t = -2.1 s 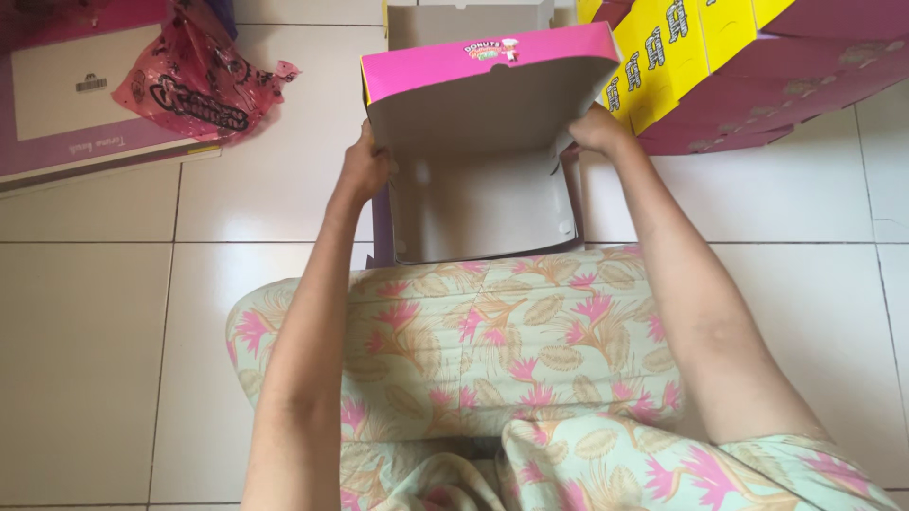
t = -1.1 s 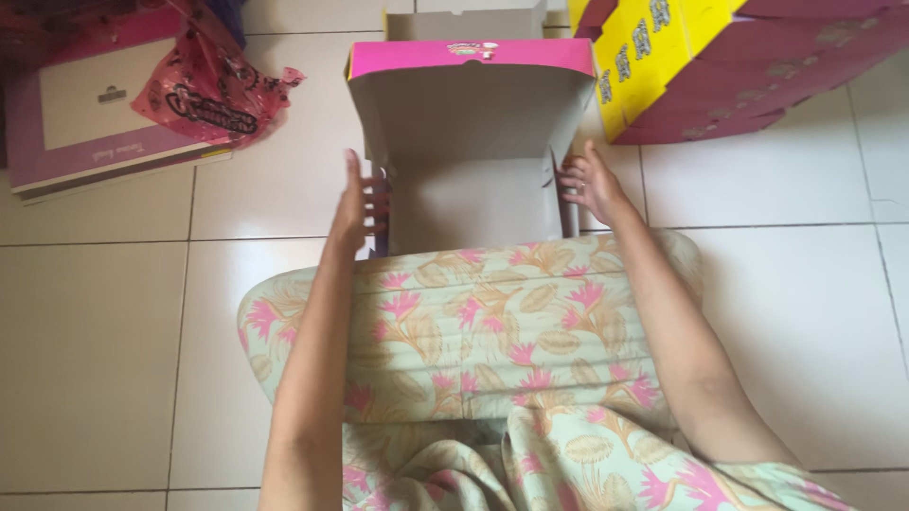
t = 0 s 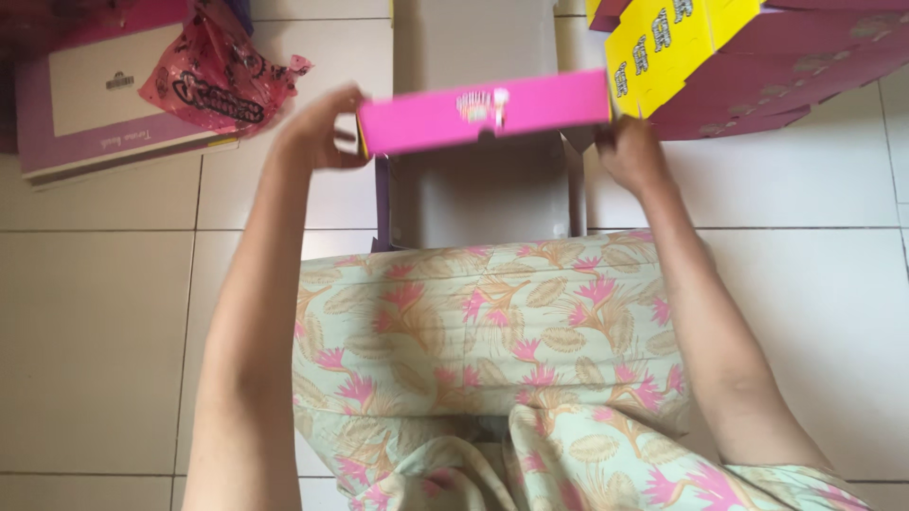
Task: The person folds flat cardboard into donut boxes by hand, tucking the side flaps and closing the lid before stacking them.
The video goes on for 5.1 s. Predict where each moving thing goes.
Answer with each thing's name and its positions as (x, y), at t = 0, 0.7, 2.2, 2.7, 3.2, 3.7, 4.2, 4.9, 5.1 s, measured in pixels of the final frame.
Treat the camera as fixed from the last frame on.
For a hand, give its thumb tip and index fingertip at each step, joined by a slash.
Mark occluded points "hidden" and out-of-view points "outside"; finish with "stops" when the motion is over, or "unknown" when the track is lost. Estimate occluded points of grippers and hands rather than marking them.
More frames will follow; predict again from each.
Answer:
pink donut box: (483, 156) (483, 189) (487, 147) (581, 168) (814, 227) (733, 187) (720, 182) (732, 185) (744, 175)
stack of pink and yellow donut boxes: (739, 64) (739, 64) (739, 64) (739, 64) (739, 64) (739, 64) (739, 64) (807, 11) (851, 8)
left hand: (364, 98)/(370, 105) (411, 202)/(403, 230) (405, 204)/(401, 181) (489, 240)/(467, 193) (758, 270)/(723, 225) (574, 196)/(560, 177) (689, 29)/(645, 28) (737, 38)/(707, 45) (792, 29)/(743, 45)
right hand: (601, 133)/(602, 128) (571, 204)/(569, 214) (586, 193)/(583, 164) (711, 207)/(704, 194) (816, 250)/(843, 255) (711, 213)/(748, 232) (695, 211)/(717, 224) (725, 231)/(750, 229) (725, 225)/(748, 227)

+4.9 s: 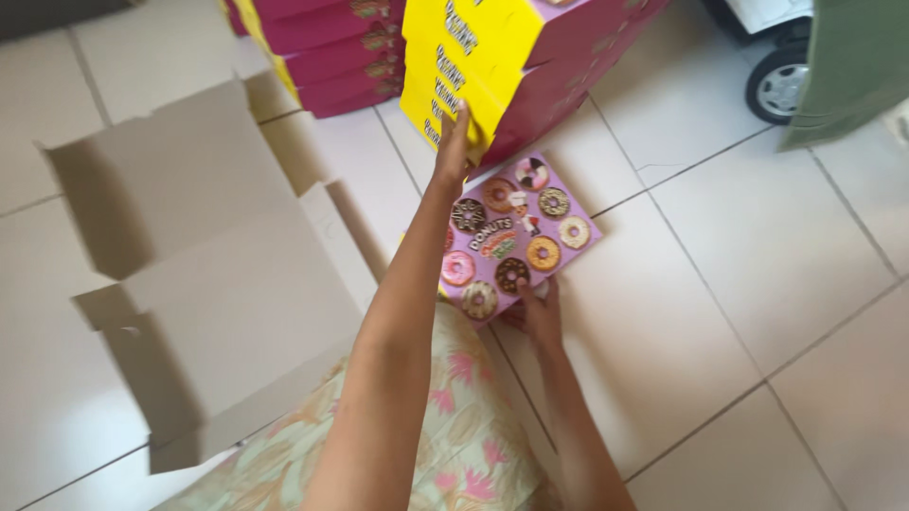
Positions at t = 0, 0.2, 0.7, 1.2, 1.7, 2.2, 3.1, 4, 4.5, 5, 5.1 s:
pink donut box: (508, 238) (516, 226) (481, 205) (445, 206) (443, 148) (436, 156) (453, 159) stops
foldable cardboard donut box: (206, 270) (206, 270) (206, 270) (206, 270) (206, 270) (206, 270) (187, 235) (205, 253) (209, 255) (221, 251) (229, 249)
stack of pink and yellow donut boxes: (511, 68) (550, 56) (617, 39) (586, 87) stops
left hand: (459, 103)/(447, 106) (510, 83)/(485, 97) (575, 69)/(545, 77) (462, 216)/(437, 159) (444, 220)/(447, 180) (440, 212)/(429, 168) (178, 363)/(188, 357) (238, 357)/(217, 347) (234, 350)/(216, 342) (233, 351)/(222, 342) (226, 351)/(224, 344)
right hand: (520, 282)/(545, 268) (518, 276)/(543, 267) (496, 257)/(528, 254) (499, 253)/(500, 272) (488, 179)/(513, 163) (483, 182)/(515, 161) (318, 320)/(318, 286) (252, 345)/(260, 349) (252, 335)/(258, 327) (233, 347)/(237, 337) (237, 349)/(240, 340)

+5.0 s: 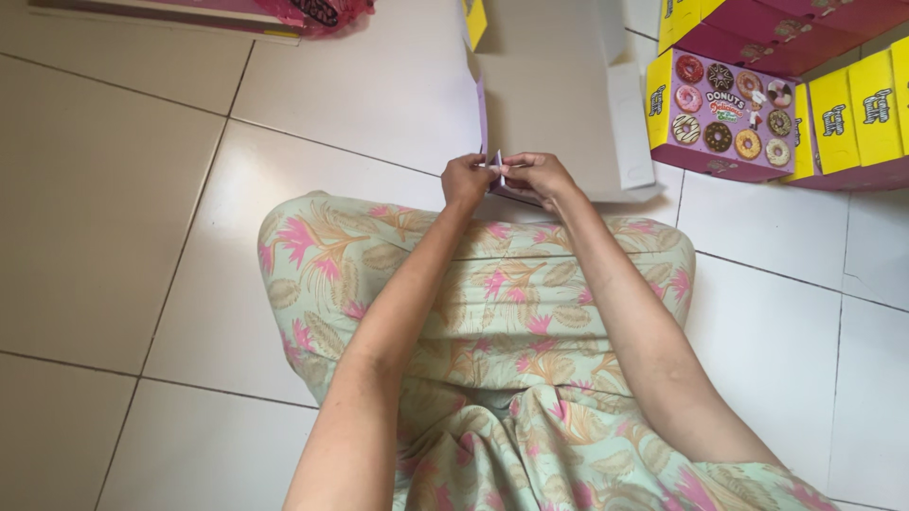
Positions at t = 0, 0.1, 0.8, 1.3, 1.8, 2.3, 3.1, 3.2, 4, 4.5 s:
foldable cardboard donut box: (557, 92) (562, 95) (559, 86) (535, 101) (516, 95) (508, 66) (519, 77) (522, 80) (508, 85) (489, 85)
left hand: (498, 172)/(485, 161) (495, 168)/(487, 163) (481, 166)/(478, 167) (453, 156)/(434, 142) (578, 219)/(571, 206) (556, 220)/(554, 218) (548, 158)/(537, 170) (550, 155)/(536, 165) (544, 177)/(534, 183) (526, 182)/(523, 178)
right hand: (504, 169)/(503, 164) (503, 172)/(501, 167) (489, 167)/(485, 162) (455, 176)/(445, 159) (565, 201)/(571, 207) (533, 203)/(538, 210) (554, 184)/(550, 198) (561, 179)/(555, 194) (548, 196)/(542, 200) (537, 201)/(529, 201)

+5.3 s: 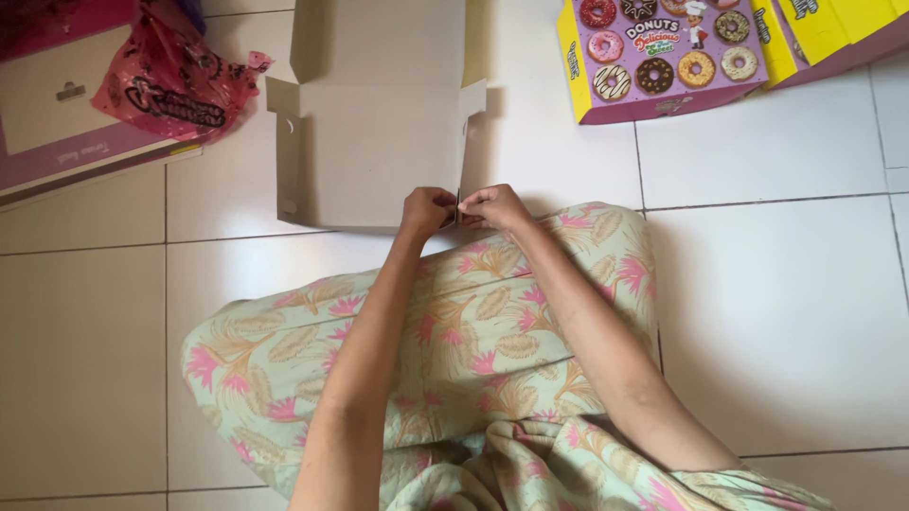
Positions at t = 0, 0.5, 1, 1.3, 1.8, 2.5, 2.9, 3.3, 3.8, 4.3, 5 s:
foldable cardboard donut box: (376, 102) (397, 105) (384, 106) (384, 109) (390, 128) (399, 126) (397, 122) (392, 131) (393, 142) (427, 119) (412, 98)
left hand: (455, 209)/(452, 201) (470, 214)/(475, 213) (516, 106)/(470, 106) (458, 92)/(456, 93) (473, 117)/(472, 107) (480, 130)/(477, 106) (480, 137)/(477, 119) (474, 145)/(476, 122) (479, 150)/(481, 134) (397, 135)/(382, 104) (346, 155)/(351, 155)
right hand: (461, 206)/(463, 206) (472, 151)/(487, 160) (479, 137)/(482, 142) (485, 127)/(490, 140) (487, 123)/(490, 136) (490, 120)/(488, 134) (490, 119)/(488, 121) (488, 131)/(488, 130) (480, 135)/(483, 131) (520, 95)/(523, 86) (338, 137)/(335, 116)

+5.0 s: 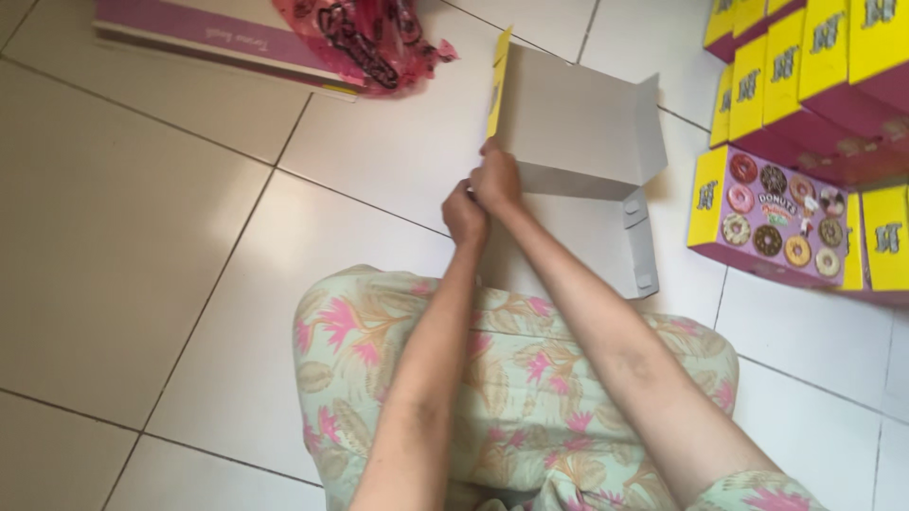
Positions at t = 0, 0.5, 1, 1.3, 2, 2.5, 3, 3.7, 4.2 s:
foldable cardboard donut box: (568, 177) (567, 176) (565, 169) (568, 166) (563, 166) (582, 191) (580, 191) (584, 194) (585, 205)
left hand: (472, 189)/(473, 189) (476, 183)/(471, 182) (489, 175)/(481, 172) (486, 173)/(479, 172) (493, 174)/(475, 174) (507, 181)/(502, 182) (500, 193)/(494, 198) (492, 204)/(493, 194) (498, 143)/(474, 130)
right hand: (477, 170)/(485, 151) (503, 166)/(504, 165) (505, 181)/(504, 176) (506, 179)/(503, 177) (501, 186)/(501, 185) (517, 190)/(515, 186) (514, 195)/(509, 195) (546, 133)/(546, 149) (524, 119)/(529, 120)

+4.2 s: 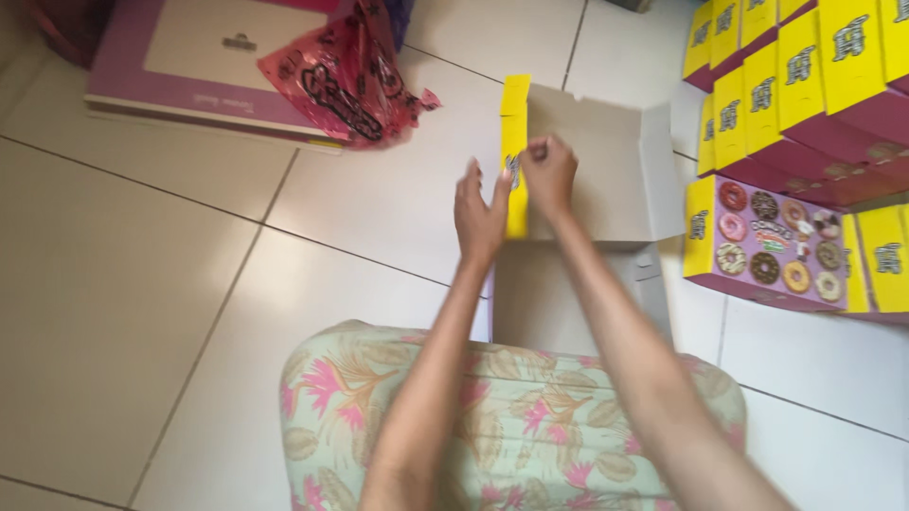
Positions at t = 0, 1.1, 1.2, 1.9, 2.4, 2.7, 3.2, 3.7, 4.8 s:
foldable cardboard donut box: (589, 234) (618, 257) (611, 261) (666, 243) (675, 245) (679, 251) (672, 262) (643, 248) (608, 253)
left hand: (502, 177)/(477, 164) (565, 203)/(570, 189) (573, 201)/(577, 189) (586, 207)/(590, 196) (580, 204)/(580, 192) (594, 220)/(599, 200) (584, 226)/(590, 207) (561, 228)/(558, 212) (734, 258)/(719, 247)
right hand: (526, 151)/(530, 151) (631, 208)/(642, 211) (622, 222)/(629, 227) (605, 218)/(607, 210) (595, 218)/(600, 210) (604, 216)/(610, 208) (595, 217)/(594, 212) (555, 217)/(561, 191) (663, 240)/(720, 222)

